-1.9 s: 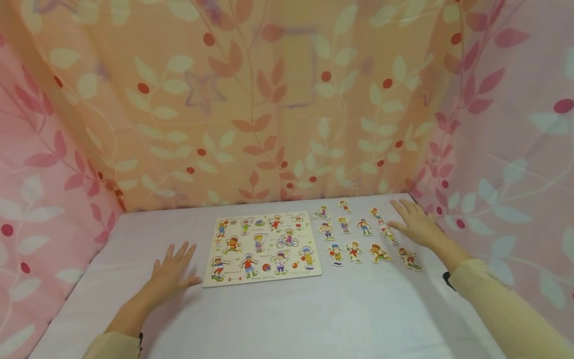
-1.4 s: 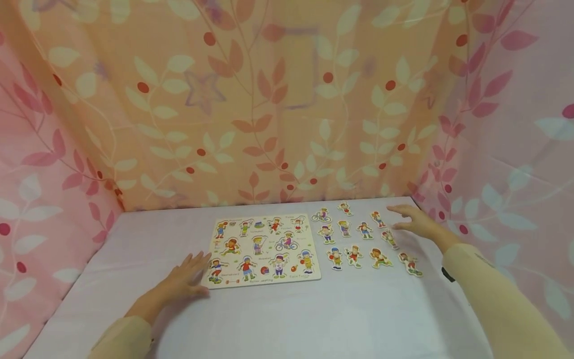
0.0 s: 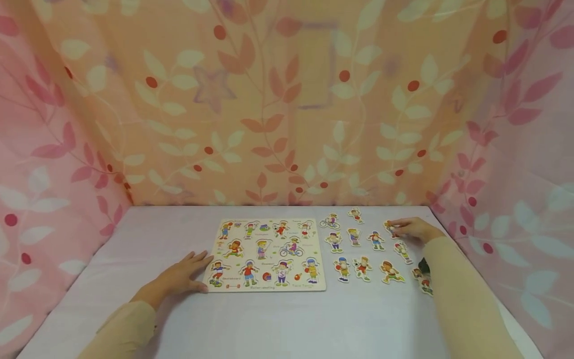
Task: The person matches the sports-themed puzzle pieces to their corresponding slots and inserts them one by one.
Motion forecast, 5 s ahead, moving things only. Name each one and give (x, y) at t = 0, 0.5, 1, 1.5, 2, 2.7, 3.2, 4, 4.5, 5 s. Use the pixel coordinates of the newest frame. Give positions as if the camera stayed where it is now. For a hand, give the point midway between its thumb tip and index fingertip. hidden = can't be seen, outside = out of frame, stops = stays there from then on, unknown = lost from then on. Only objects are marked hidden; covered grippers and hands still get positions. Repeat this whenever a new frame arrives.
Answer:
puzzle piece of child in orange top and blue pants: (392, 228) (392, 228) (394, 226) (397, 221) (393, 220) (387, 222) (381, 222) (370, 225) (356, 226) (345, 226)
right hand: (392, 229) (392, 232) (395, 229) (396, 224) (392, 222) (384, 224) (378, 224) (369, 227) (355, 227) (342, 227)

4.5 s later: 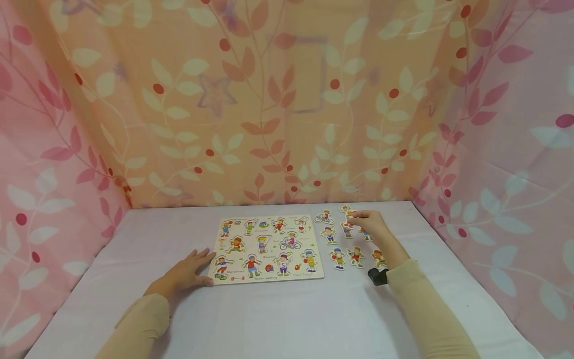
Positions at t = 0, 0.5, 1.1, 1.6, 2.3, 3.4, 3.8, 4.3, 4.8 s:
puzzle piece of child in orange top and blue pants: (350, 217) (340, 218) (322, 219) (310, 218) (294, 220) (262, 222) (255, 224) (250, 225) (245, 227)
right hand: (349, 219) (337, 219) (320, 220) (307, 220) (290, 224) (258, 225) (251, 226) (246, 227) (239, 229)

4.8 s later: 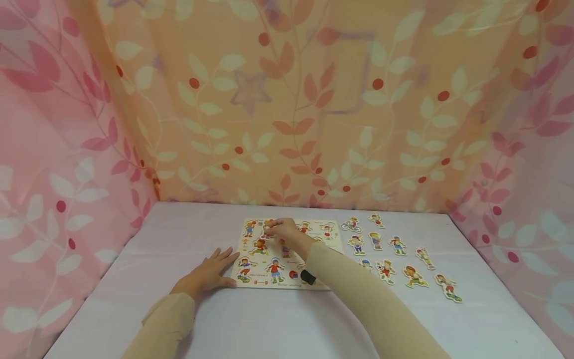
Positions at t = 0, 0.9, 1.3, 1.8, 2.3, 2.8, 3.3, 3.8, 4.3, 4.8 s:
puzzle piece of child in orange top and blue pants: (269, 229) (255, 229) (250, 226) stops
right hand: (263, 230) (251, 229) (247, 228) (247, 231) (247, 232) (249, 228) (256, 217) (267, 220) (294, 218) (323, 218)

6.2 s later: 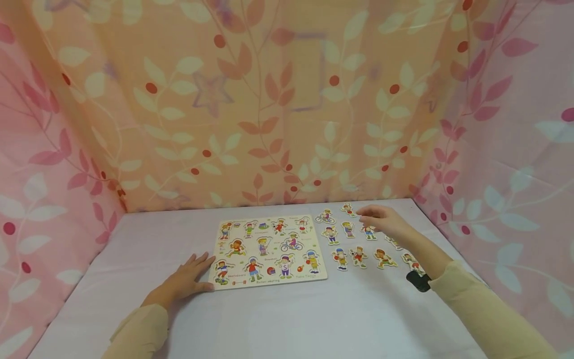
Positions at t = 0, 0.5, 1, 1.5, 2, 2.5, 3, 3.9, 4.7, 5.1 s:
puzzle piece of child in green top: (393, 240) (393, 240) (393, 240) (395, 240) (394, 240) (393, 240) (393, 239) (393, 236) (390, 233) (378, 230)
right hand: (357, 217) (371, 223) (384, 232) (392, 238) (394, 241) (393, 242) (393, 243) (393, 238) (388, 234) (374, 232)

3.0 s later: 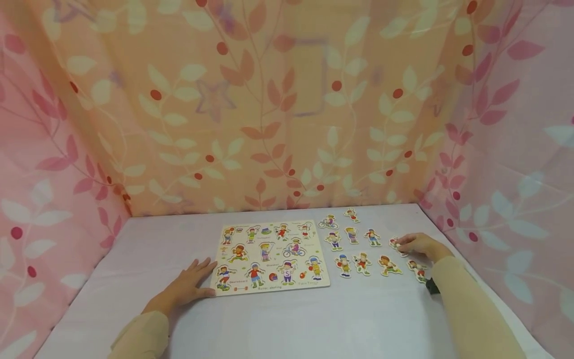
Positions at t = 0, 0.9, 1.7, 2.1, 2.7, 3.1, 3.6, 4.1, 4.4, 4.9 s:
puzzle piece of child in green top: (397, 245) (398, 242) (394, 239) (382, 236) (363, 236) (353, 235) (344, 235) (333, 235) (326, 234) (317, 233)
right hand: (398, 249) (398, 244) (392, 240) (378, 238) (359, 236) (350, 236) (341, 235) (331, 234) (325, 235) (315, 233)

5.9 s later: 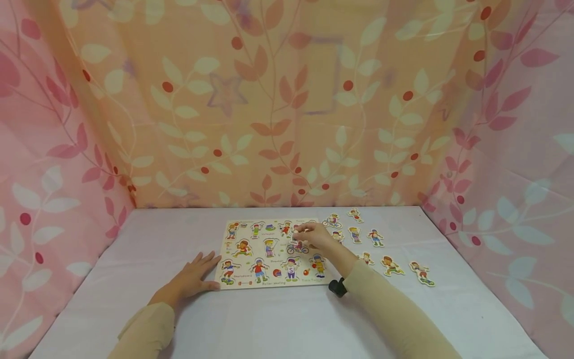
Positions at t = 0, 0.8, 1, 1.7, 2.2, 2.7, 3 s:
puzzle piece of child in green top: (298, 233) (281, 230) (276, 229) (264, 225) (259, 226) stops
right hand: (293, 234) (275, 230) (270, 229) (259, 227) (255, 228) (254, 233) unknown

